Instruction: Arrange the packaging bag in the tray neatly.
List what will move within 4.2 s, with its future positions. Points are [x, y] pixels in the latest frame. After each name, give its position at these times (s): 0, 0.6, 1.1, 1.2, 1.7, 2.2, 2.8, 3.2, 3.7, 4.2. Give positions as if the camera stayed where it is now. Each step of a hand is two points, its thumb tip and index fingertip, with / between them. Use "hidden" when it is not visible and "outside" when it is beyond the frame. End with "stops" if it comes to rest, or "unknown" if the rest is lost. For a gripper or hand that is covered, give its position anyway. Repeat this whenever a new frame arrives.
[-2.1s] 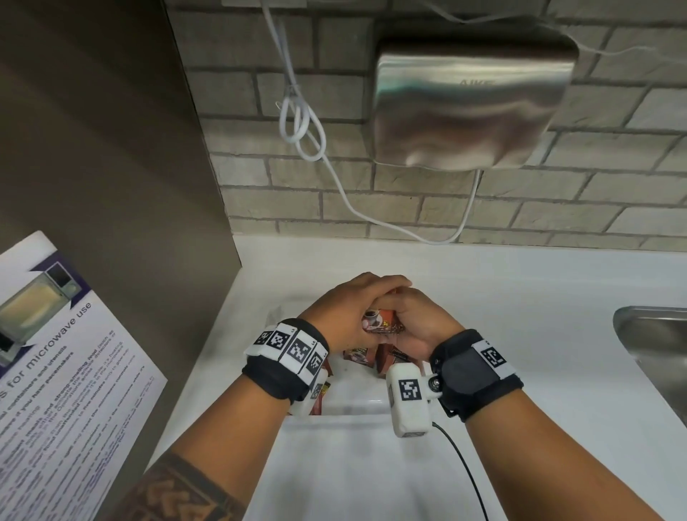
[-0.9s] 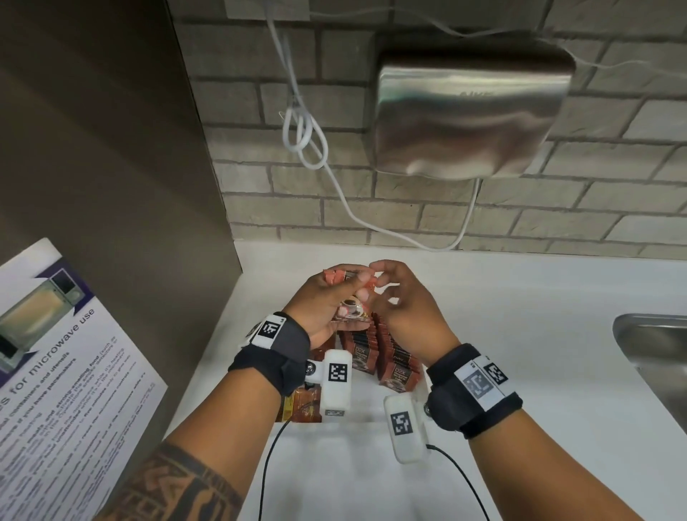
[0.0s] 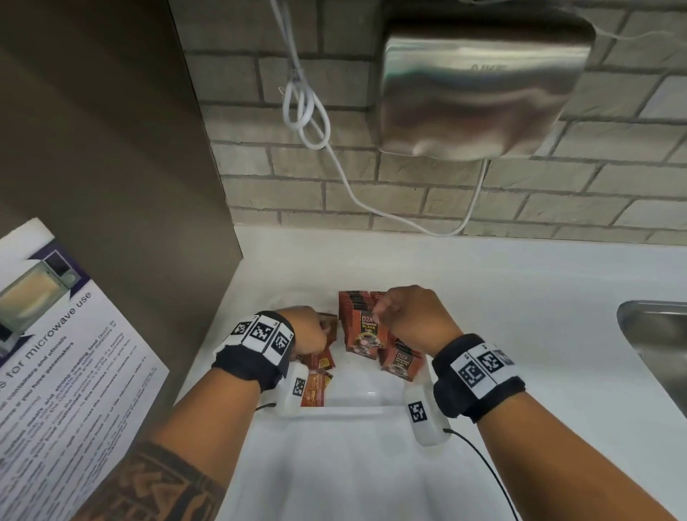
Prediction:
small stack of orange-black coffee sachets: [326, 327] hidden hidden hidden [340, 321] [324, 334] [345, 375] [344, 379] [344, 336] [330, 316]
orange-black coffee sachet: [370, 329] [367, 348] [368, 347] [369, 346] [365, 348] [365, 348] hidden hidden hidden hidden
orange-black coffee sachet: hidden hidden hidden hidden [350, 320] [363, 326] [367, 352] stops
left hand: [316, 341]/[312, 346] [350, 377]/[350, 375] [352, 376]/[351, 377] [351, 375]/[349, 376] [365, 340]/[365, 331] [332, 357]/[314, 352] [362, 373]/[353, 373] [361, 376]/[353, 375] [361, 356]/[361, 348] [355, 341]/[344, 341]
right hand: [383, 312]/[374, 317] [377, 336]/[367, 341] [374, 337]/[369, 333] [374, 333]/[369, 330] [364, 323]/[364, 320] [384, 314]/[373, 321] [374, 341]/[367, 346] [371, 338]/[361, 336] [366, 323]/[368, 321] [379, 311]/[374, 317]

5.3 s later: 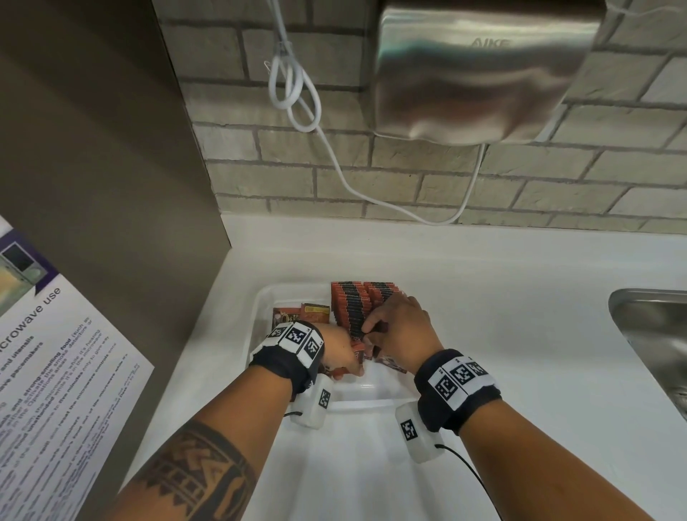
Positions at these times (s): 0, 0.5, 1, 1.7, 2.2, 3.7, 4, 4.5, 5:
small stack of orange-black coffee sachets: [339, 372] [342, 343] [322, 305] [338, 372] [337, 375] [253, 300] stops
orange-black coffee sachet: hidden [350, 335] [361, 309] [362, 347] [367, 348] [364, 346] hidden hidden hidden
bunch of orange coffee sachets: [301, 315] [301, 315] [301, 315] hidden hidden [274, 354] stops
left hand: [364, 370]/[344, 373] [355, 358]/[353, 357] [343, 325]/[333, 336] [363, 369]/[343, 377] [363, 372]/[346, 377] [255, 311]/[261, 316] stops
right hand: [366, 335]/[362, 331] [372, 318]/[366, 320] [376, 297]/[373, 300] [365, 332]/[365, 338] [366, 323]/[362, 327] [285, 332]/[304, 316] [285, 332]/[305, 307] [282, 327]/[288, 318] [283, 339]/[296, 317]

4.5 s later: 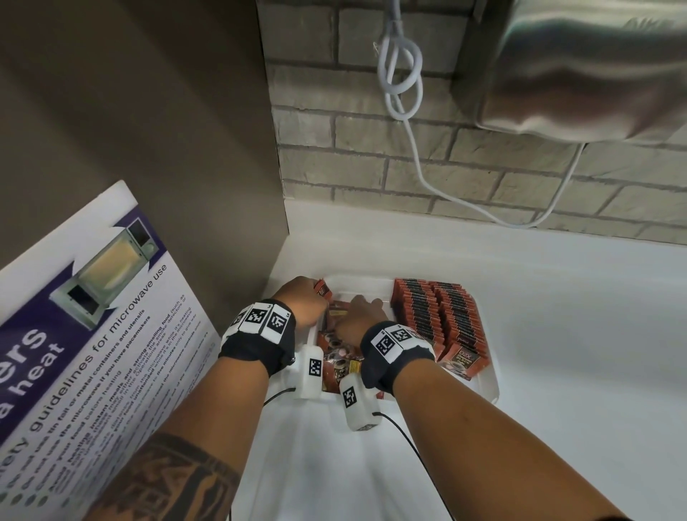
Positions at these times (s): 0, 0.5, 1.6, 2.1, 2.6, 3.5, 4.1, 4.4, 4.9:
small stack of orange-black coffee sachets: [322, 289] [323, 289] [346, 273] [344, 273] [373, 290] [369, 274] [370, 286] [370, 284] [377, 289]
orange-black coffee sachet: hidden hidden [355, 269] [382, 272] [381, 294] hidden hidden hidden hidden
bunch of orange coffee sachets: [338, 348] [338, 348] [377, 373] stops
left hand: [320, 303]/[324, 305] [319, 304]/[324, 307] [370, 285]/[369, 276] [362, 288]/[346, 293] [374, 309]/[368, 315] [394, 286]/[391, 282] [374, 311]/[366, 319] stops
right hand: [346, 320]/[349, 310] [346, 332]/[357, 310] [362, 269]/[364, 260] [395, 261]/[393, 262] [389, 278]/[396, 280] [391, 265]/[384, 262] [391, 277]/[382, 284] [385, 279]/[380, 283] [392, 267]/[378, 272]

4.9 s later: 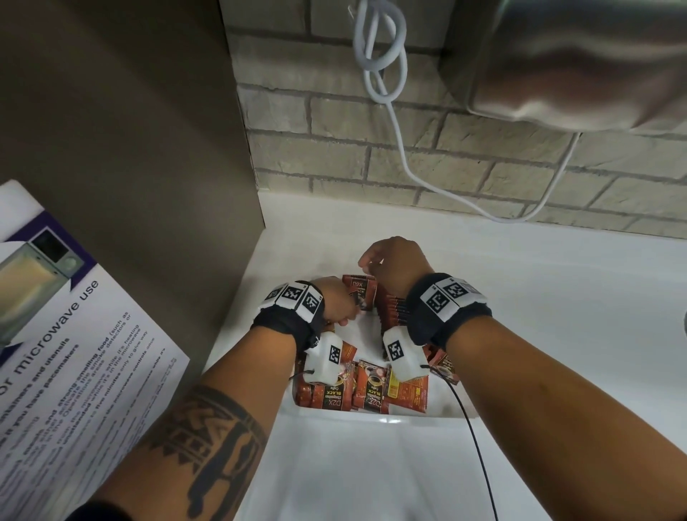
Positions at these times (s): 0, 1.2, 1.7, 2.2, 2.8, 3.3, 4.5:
left hand: [351, 313]/[346, 320] [353, 314]/[346, 317] [355, 309]/[349, 310] [354, 307]/[346, 307] [359, 310]/[351, 318] [375, 373]/[363, 360] [348, 351]/[358, 348]
right hand: [374, 266]/[359, 272] [372, 280]/[379, 282] [370, 284]/[362, 284] [381, 259]/[370, 261] [391, 388]/[402, 401] [368, 397]/[384, 402] [373, 385]/[372, 391]

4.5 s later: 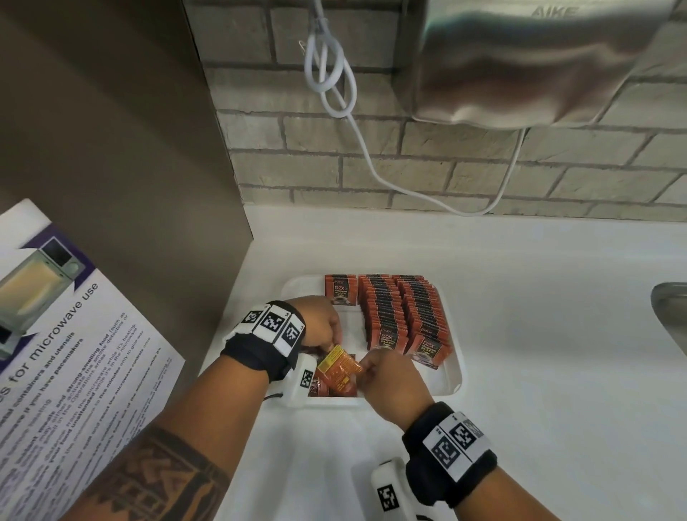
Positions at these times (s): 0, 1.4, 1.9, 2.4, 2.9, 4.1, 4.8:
bunch of orange coffee sachets: [336, 372] [321, 351] [350, 308] [371, 303] [360, 299] [370, 283] [368, 280]
handful of orange-black coffee sachets: hidden hidden hidden hidden [408, 277] [424, 272] [409, 270]
left hand: [331, 343]/[341, 340] [298, 323]/[315, 331] [346, 251]/[376, 293] [383, 264]/[404, 274] [373, 265]/[383, 269] [386, 261]/[389, 261] [396, 294]/[392, 270]
right hand: [356, 373]/[356, 379] [318, 369]/[323, 356] [364, 305]/[364, 292] [371, 294]/[376, 263] [406, 277]/[415, 261] [414, 265]/[413, 267] [415, 257]/[429, 244]

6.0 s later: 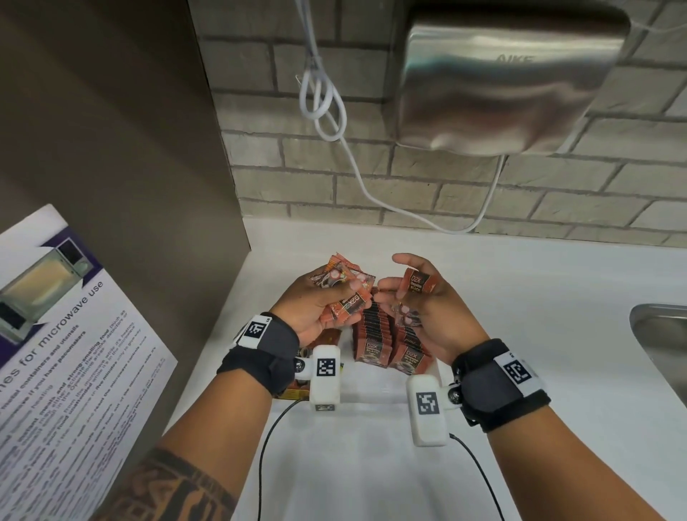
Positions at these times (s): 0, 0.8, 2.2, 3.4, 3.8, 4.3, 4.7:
bunch of orange coffee sachets: [343, 292] [350, 292] [351, 283] [375, 284] [374, 282] [349, 283] [368, 300]
handful of orange-black coffee sachets: [415, 290] [382, 279] [392, 317] [386, 341] [385, 348] [400, 312] [402, 309]
left hand: [358, 281]/[362, 276] [375, 301]/[378, 280] [352, 265]/[361, 271] [393, 302]/[382, 285] [389, 291]/[382, 286] [351, 279]/[359, 276] [369, 297]/[381, 288]
right hand: [394, 295]/[391, 265] [369, 281]/[384, 271] [373, 321]/[362, 301] [363, 327]/[355, 320] [364, 335]/[350, 324] [384, 306]/[395, 284] [397, 283]/[401, 280]

